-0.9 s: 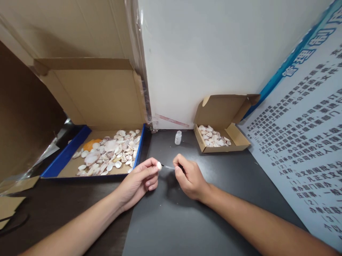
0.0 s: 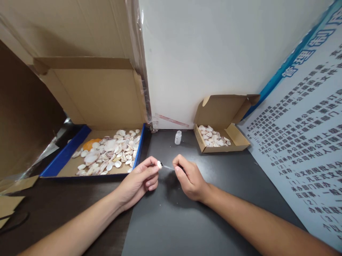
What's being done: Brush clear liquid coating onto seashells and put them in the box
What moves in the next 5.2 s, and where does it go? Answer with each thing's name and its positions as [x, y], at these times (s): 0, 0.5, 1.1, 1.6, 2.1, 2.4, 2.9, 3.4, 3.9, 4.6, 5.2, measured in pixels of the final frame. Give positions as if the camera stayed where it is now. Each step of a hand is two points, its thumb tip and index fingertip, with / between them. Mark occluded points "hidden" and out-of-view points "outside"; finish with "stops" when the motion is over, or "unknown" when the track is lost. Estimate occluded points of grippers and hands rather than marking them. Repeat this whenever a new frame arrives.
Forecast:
left hand: [161, 166]/[157, 169] [161, 166]/[157, 169] [162, 167]/[157, 170] [161, 166]/[157, 169] [161, 166]/[158, 169] [160, 166]/[158, 169] [158, 167]/[157, 170] [159, 166]/[157, 170] [158, 167]/[157, 170] [154, 172]/[154, 172] [155, 171]/[153, 174]
right hand: [176, 167]/[177, 173] [176, 166]/[177, 173] [177, 166]/[178, 173] [177, 165]/[178, 173] [176, 167]/[178, 175] [177, 167]/[178, 174] [176, 168]/[178, 175] [176, 170]/[177, 177] [175, 169]/[177, 176] [174, 173]/[174, 176] [173, 176]/[172, 176]

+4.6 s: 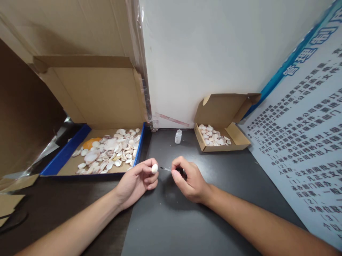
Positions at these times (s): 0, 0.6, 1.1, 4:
black-capped applicator brush: [172, 171] [171, 169] [170, 173] outside
right hand: [174, 172]/[174, 175] [173, 175]/[172, 175] [171, 177]/[172, 179] outside

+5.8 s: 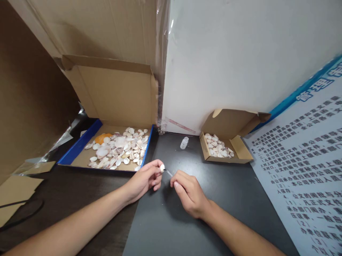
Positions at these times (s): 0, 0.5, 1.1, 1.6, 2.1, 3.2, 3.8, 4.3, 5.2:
black-capped applicator brush: [173, 177] [171, 181] [173, 180] [172, 184] [173, 184] [174, 184] [173, 187] stops
right hand: [175, 183]/[172, 190] [174, 194]/[169, 195] [175, 192]/[171, 194] [176, 196]/[173, 198] [176, 197]/[173, 200] stops

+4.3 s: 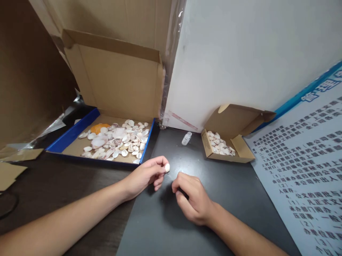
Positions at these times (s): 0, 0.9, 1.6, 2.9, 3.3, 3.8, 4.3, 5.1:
black-capped applicator brush: [175, 184] [176, 182] [176, 178] [178, 180] [180, 179] [179, 179] [179, 182] [181, 179]

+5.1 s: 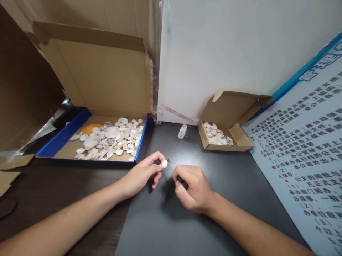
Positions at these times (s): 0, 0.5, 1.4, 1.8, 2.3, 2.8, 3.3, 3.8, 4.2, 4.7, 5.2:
small white seashell: [165, 164] [163, 163] [163, 161] [162, 161] [162, 162] [163, 162] [164, 164] [162, 164] [155, 157] [164, 166] [163, 164]
black-capped applicator brush: [176, 173] [173, 177] [173, 175] [172, 174] [171, 176] [170, 178] [174, 174] [188, 160] [178, 185] [173, 180] [176, 176]
left hand: [166, 164]/[163, 166] [165, 165]/[162, 167] [164, 162]/[162, 165] [165, 162]/[161, 164] [164, 164]/[162, 165] [165, 163]/[163, 166] [164, 165]/[163, 167] [164, 165]/[161, 166] [157, 158]/[154, 160] [164, 167]/[163, 170] [164, 165]/[162, 168]
right hand: [180, 185]/[179, 188] [178, 189]/[177, 193] [176, 188]/[175, 192] [175, 192]/[172, 192] [172, 191]/[171, 196] [170, 193]/[172, 197] [170, 185]/[174, 189] [182, 164]/[182, 168] [172, 206]/[177, 202] [170, 196]/[171, 199] [175, 188]/[175, 182]

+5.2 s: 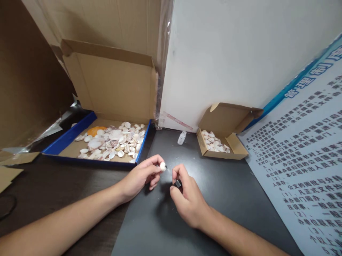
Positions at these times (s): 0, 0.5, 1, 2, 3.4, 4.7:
small white seashell: [162, 166] [163, 165] [163, 169] [163, 173] stops
black-capped applicator brush: [175, 178] [171, 179] [172, 181] [172, 190] [177, 187] [174, 190]
left hand: [164, 167]/[162, 170] [164, 167]/[162, 169] [164, 170]/[162, 173] [165, 174]/[161, 178] stops
right hand: [173, 190]/[173, 184] [170, 189]/[171, 186] [174, 192]/[171, 193] [177, 204]/[170, 201] [180, 202]/[174, 202] [179, 204]/[174, 204]

